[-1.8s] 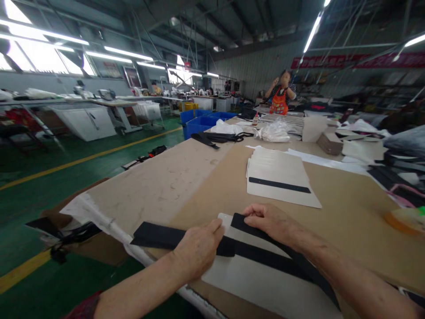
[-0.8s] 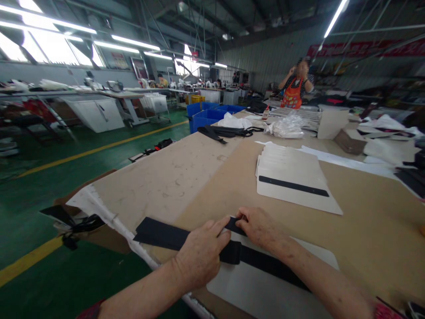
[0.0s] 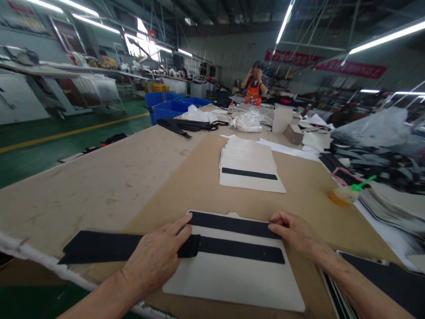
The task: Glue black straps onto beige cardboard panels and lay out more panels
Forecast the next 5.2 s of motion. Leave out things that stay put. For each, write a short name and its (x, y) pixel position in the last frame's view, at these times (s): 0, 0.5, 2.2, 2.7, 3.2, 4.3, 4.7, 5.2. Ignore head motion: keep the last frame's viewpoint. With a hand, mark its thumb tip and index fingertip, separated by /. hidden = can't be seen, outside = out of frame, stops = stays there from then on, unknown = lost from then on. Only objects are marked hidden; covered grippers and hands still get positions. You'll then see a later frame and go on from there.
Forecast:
beige cardboard panel: (234, 257) (234, 257) (245, 271) outside outside stops
beige cardboard panel: (250, 176) (250, 176) (250, 176) (250, 176) (250, 175) (236, 241) stops
bundle of black straps: (129, 247) (129, 246) hidden hidden (161, 199) outside (212, 250) (109, 246)
black strap: (234, 225) (232, 224) (240, 235) (423, 281) hidden (399, 285) stops
black strap: hidden hidden hidden hidden hidden hidden (230, 274) (308, 251)
right hand: (270, 226)/(271, 227) (270, 225)/(273, 228) (269, 238)/(275, 217) outside (276, 184)/(275, 181) (246, 260)/(230, 237) (281, 233)/(268, 237) (268, 200)/(267, 199)

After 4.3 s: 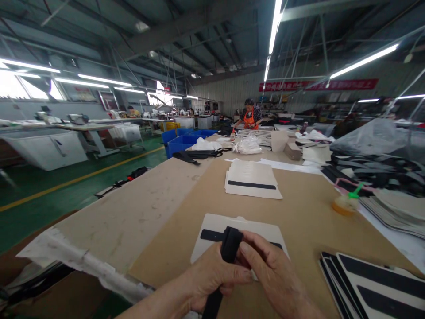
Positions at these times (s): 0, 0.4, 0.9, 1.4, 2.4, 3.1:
bundle of black straps: (216, 297) (218, 242) (149, 246) (166, 242) stops
black strap: hidden (230, 257) (289, 242) (244, 228) (244, 223) (241, 224)
left hand: (258, 280)/(253, 259) (241, 248)/(243, 255) (189, 246)/(203, 246) (199, 240)/(209, 233) (198, 240)/(209, 233) (194, 239)/(208, 234)
right hand: (239, 244)/(231, 235) (261, 224)/(257, 232) (257, 206)/(259, 206) (221, 219)/(217, 222) (249, 227)/(238, 217) (272, 226)/(274, 225)

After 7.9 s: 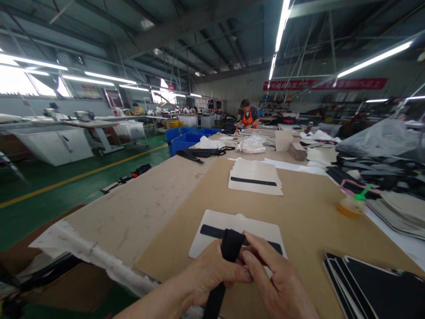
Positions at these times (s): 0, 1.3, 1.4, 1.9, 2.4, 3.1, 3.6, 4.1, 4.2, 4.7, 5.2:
bundle of black straps: hidden (174, 296) (162, 296) (145, 291) (147, 254) (167, 237) (166, 237) (168, 235) (167, 235) stops
black strap: hidden (238, 263) (236, 253) (274, 251) (278, 244) (249, 227) (247, 227) (245, 222) (244, 222) (243, 225) (241, 226)
right hand: (247, 254)/(241, 237) (254, 254)/(253, 259) (266, 245)/(271, 258) (251, 245)/(253, 255) (253, 226)/(255, 236) (226, 215)/(227, 220) (223, 215)/(224, 221) (231, 220)/(230, 217) (247, 223)/(243, 219) (270, 226)/(271, 225) (272, 227)/(271, 226)

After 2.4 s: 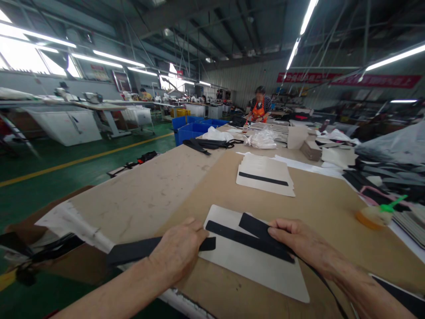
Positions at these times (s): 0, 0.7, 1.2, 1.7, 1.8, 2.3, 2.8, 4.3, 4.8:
beige cardboard panel: (252, 250) (252, 250) (252, 250) (252, 250) (252, 250) (252, 250) (252, 250) (237, 245) outside
bundle of black straps: (149, 248) (170, 230) (170, 230) (172, 227) (171, 227) (171, 225) (172, 224) hidden (173, 218)
black strap: (292, 251) (256, 227) (254, 225) (252, 220) (251, 220) (249, 223) (248, 223) (244, 221) outside
left hand: (195, 244)/(207, 243) (206, 228)/(214, 224) (208, 229)/(216, 223) (206, 228)/(215, 225) (205, 229)/(215, 225) (201, 225)/(215, 222) (199, 224)/(215, 220) unknown
right hand: (267, 230)/(268, 241) (234, 212)/(235, 218) (231, 212)/(231, 218) (240, 219)/(239, 215) (257, 224)/(253, 218) (281, 230)/(283, 228) (283, 230)/(282, 229) (285, 236)/(290, 218) outside

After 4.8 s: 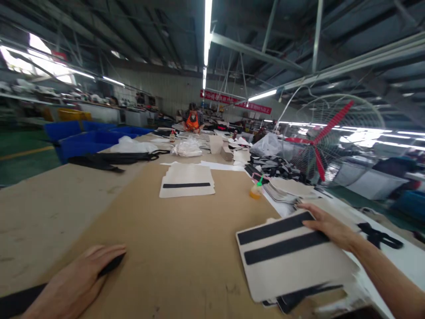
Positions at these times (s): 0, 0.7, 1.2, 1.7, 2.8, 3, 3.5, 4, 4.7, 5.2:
beige cardboard panel: (292, 255) (274, 243) (262, 235) stops
beige cardboard panel: (187, 185) (188, 186) (168, 239) (163, 257) stops
bundle of black straps: (33, 297) (126, 212) outside hidden outside outside outside outside outside (13, 317)
black strap: (276, 228) (268, 229) (262, 231) stops
black strap: hidden hidden hidden hidden (126, 302) (127, 310) (141, 299) (190, 235) (164, 231) (164, 233)
left hand: (106, 269)/(128, 252) (162, 197)/(166, 197) (97, 285)/(121, 270) unknown
right hand: (305, 221)/(298, 207) (206, 193)/(209, 195) (207, 269)/(209, 249) (147, 275)/(150, 246) (190, 214)/(192, 207) (168, 246)/(169, 237) (165, 278)/(165, 283) (170, 233)/(173, 240) (141, 230)/(142, 237) (140, 233)/(141, 238)

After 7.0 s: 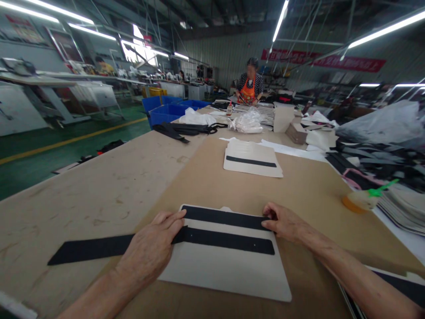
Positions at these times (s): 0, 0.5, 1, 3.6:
beige cardboard panel: (226, 248) (226, 248) (226, 248) outside
right hand: (265, 223)/(266, 218) (266, 224)/(267, 220) (266, 223)/(267, 223) outside

